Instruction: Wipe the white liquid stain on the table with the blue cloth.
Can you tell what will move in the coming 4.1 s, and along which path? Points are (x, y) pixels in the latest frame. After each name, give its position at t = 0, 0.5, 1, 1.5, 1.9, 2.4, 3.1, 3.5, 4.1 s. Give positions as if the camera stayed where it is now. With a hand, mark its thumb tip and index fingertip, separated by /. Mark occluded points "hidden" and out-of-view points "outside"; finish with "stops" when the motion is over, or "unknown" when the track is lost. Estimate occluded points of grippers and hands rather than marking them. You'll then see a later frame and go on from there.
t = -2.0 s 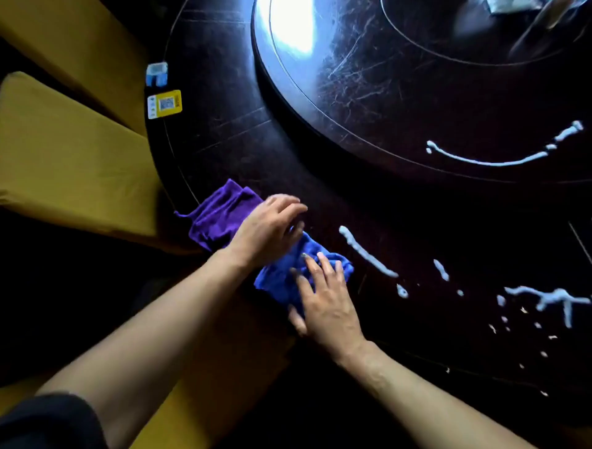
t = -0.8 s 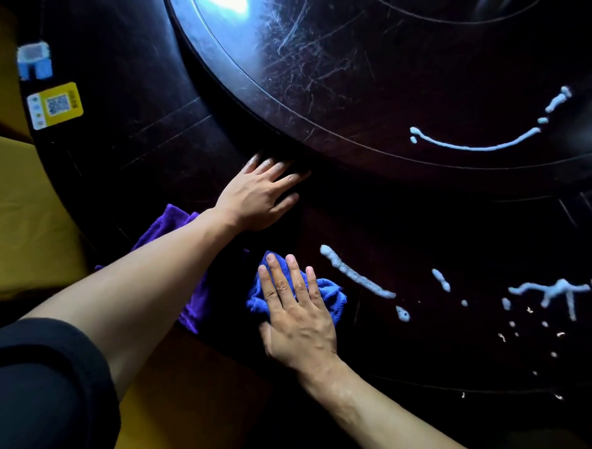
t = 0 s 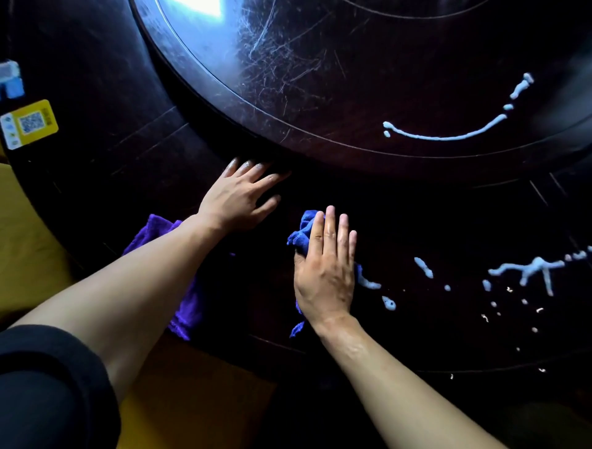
blue cloth: (313, 250) (302, 260) (312, 255) (394, 277) (299, 273) (382, 273) (335, 263) (414, 269) (503, 285)
left hand: (276, 196)/(283, 170) (276, 197)/(283, 171) (275, 196)/(282, 170) (276, 198)/(278, 171) (273, 198)/(278, 170) (276, 199)/(276, 171) (300, 193)/(276, 179) (305, 190)/(281, 184) (455, 228)/(453, 211)
right hand: (300, 248)/(329, 216) (299, 266)/(302, 237) (314, 260)/(321, 231) (376, 278)/(399, 257) (303, 279)/(307, 253) (373, 275)/(394, 256) (342, 261)/(346, 237) (416, 268)/(430, 246) (530, 261)/(540, 243)

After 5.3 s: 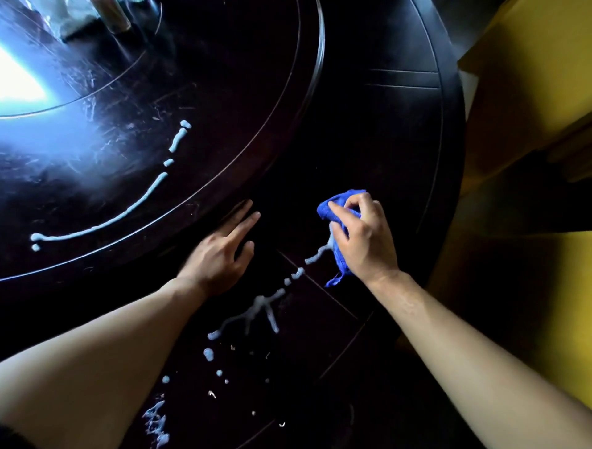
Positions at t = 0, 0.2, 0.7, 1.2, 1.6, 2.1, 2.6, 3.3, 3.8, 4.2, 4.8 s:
blue cloth: (341, 218) (326, 238) (299, 284) (340, 258) (334, 255) (399, 206) (278, 299) (254, 328) (251, 333) (299, 280) (303, 227)
left hand: (251, 244)/(256, 212) (250, 244)/(256, 213) (250, 244)/(255, 213) (250, 244)/(256, 213) (250, 245)/(256, 213) (250, 245)/(257, 213) (251, 245)/(256, 214) (240, 240)/(254, 215) (241, 239)/(253, 217) (240, 239)/(251, 215) (165, 293)/(186, 267)
right hand: (337, 225)/(335, 204) (321, 247)/(319, 227) (299, 285)/(292, 267) (350, 249)/(354, 226) (328, 260)/(338, 230) (399, 206)/(412, 188) (284, 297)/(288, 275) (252, 328)/(254, 305) (249, 338)/(251, 312) (294, 284)/(306, 268) (295, 232)/(307, 222)

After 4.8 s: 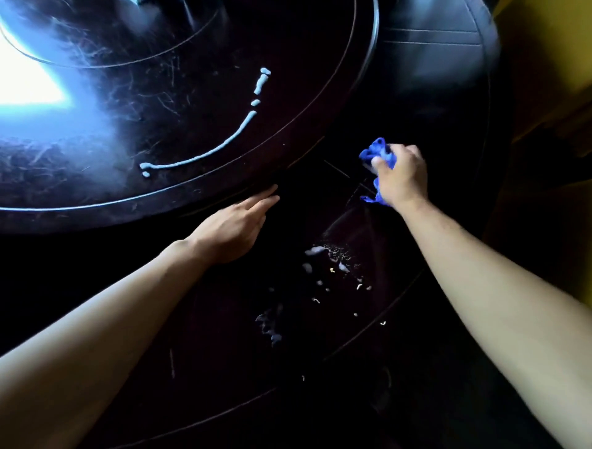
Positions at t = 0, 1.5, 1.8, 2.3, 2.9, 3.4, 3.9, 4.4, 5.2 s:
blue cloth: (377, 159) (269, 233) (276, 270) (359, 277) (367, 293) (307, 252) (272, 335) (258, 344) (288, 319)
left hand: (260, 217)/(276, 195) (230, 233)/(249, 208) (231, 232)/(249, 208) (231, 232)/(250, 207) (230, 233)/(249, 207) (231, 233)/(249, 209) (234, 231)/(243, 213) (210, 270)/(221, 252) (197, 364)/(181, 333)
right hand: (372, 163)/(379, 157) (270, 238)/(265, 223) (284, 262)/(278, 245) (360, 279)/(366, 261) (367, 295)/(377, 279) (306, 253)/(305, 230) (289, 329)/(261, 321) (267, 344)/(247, 334) (298, 322)/(277, 312)

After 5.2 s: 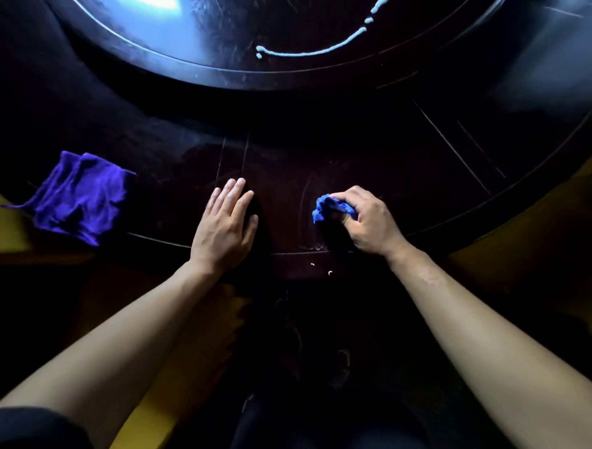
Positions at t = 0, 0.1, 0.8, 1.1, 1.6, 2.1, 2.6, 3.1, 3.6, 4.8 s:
blue cloth: (332, 208) (318, 222) (313, 225) (326, 287) (306, 269) (324, 205) (360, 225) (311, 294) (308, 257) (233, 205)
left hand: (253, 215)/(246, 191) (252, 214)/(246, 190) (250, 216)/(246, 191) (251, 216)/(246, 190) (251, 218)/(245, 191) (250, 218)/(246, 191) (251, 219)/(246, 191) (251, 218)/(246, 191) (251, 218)/(246, 191) (184, 206)/(181, 185)
right hand: (339, 214)/(326, 199) (329, 225)/(315, 210) (324, 236)/(309, 222) (336, 287)/(320, 275) (321, 261)/(309, 245) (334, 210)/(321, 197) (358, 225)/(358, 211) (318, 299)/(307, 282) (318, 270)/(300, 254) (226, 209)/(249, 188)

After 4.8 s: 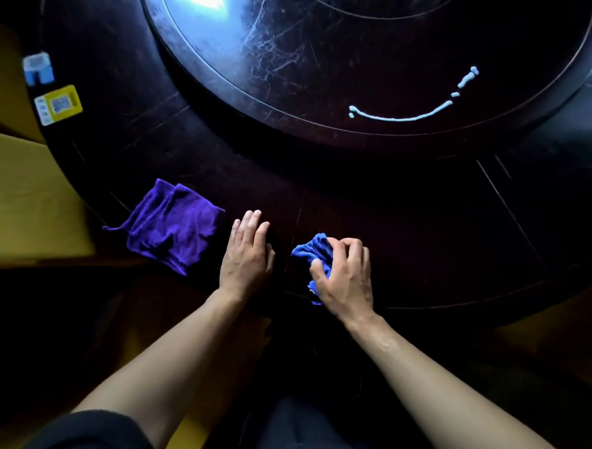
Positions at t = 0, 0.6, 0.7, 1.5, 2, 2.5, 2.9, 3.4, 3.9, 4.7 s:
blue cloth: (316, 256) (309, 251) (308, 251) (330, 327) (358, 210) (435, 251) (396, 314) (429, 290) (436, 151) (513, 44)
left hand: (265, 246)/(261, 224) (265, 245)/(261, 224) (267, 246)/(262, 224) (266, 245)/(262, 225) (267, 245)/(261, 225) (269, 240)/(263, 226) (318, 258)/(306, 233) (335, 247)/(314, 234) (349, 124)/(338, 114) (328, 82)/(326, 65)
right hand: (313, 261)/(330, 241) (308, 264)/(317, 238) (309, 263)/(316, 236) (341, 314)/(325, 309) (365, 223)/(359, 209) (453, 263)/(444, 244) (408, 320)/(399, 302) (437, 295)/(436, 274) (440, 159)/(443, 138) (516, 48)/(524, 37)

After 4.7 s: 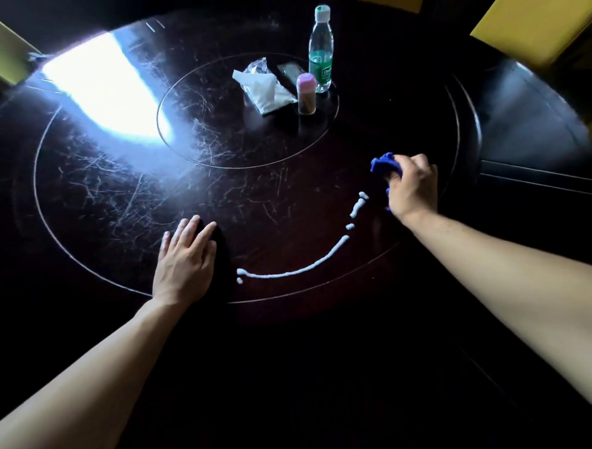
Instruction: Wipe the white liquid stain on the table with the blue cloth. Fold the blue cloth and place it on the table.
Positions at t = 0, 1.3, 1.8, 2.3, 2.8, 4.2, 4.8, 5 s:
blue cloth: (388, 168) (280, 276) (284, 256) (224, 235) (230, 350) (259, 342) outside outside
left hand: (210, 246)/(209, 224) (204, 244)/(204, 224) (205, 244)/(205, 225) (201, 247)/(203, 225) (193, 241)/(198, 227) (202, 241)/(201, 224) outside outside
right hand: (391, 172)/(395, 159) (293, 274)/(284, 257) (298, 262)/(290, 247) (230, 241)/(225, 231) (234, 341)/(232, 333) (251, 348)/(261, 327) outside outside

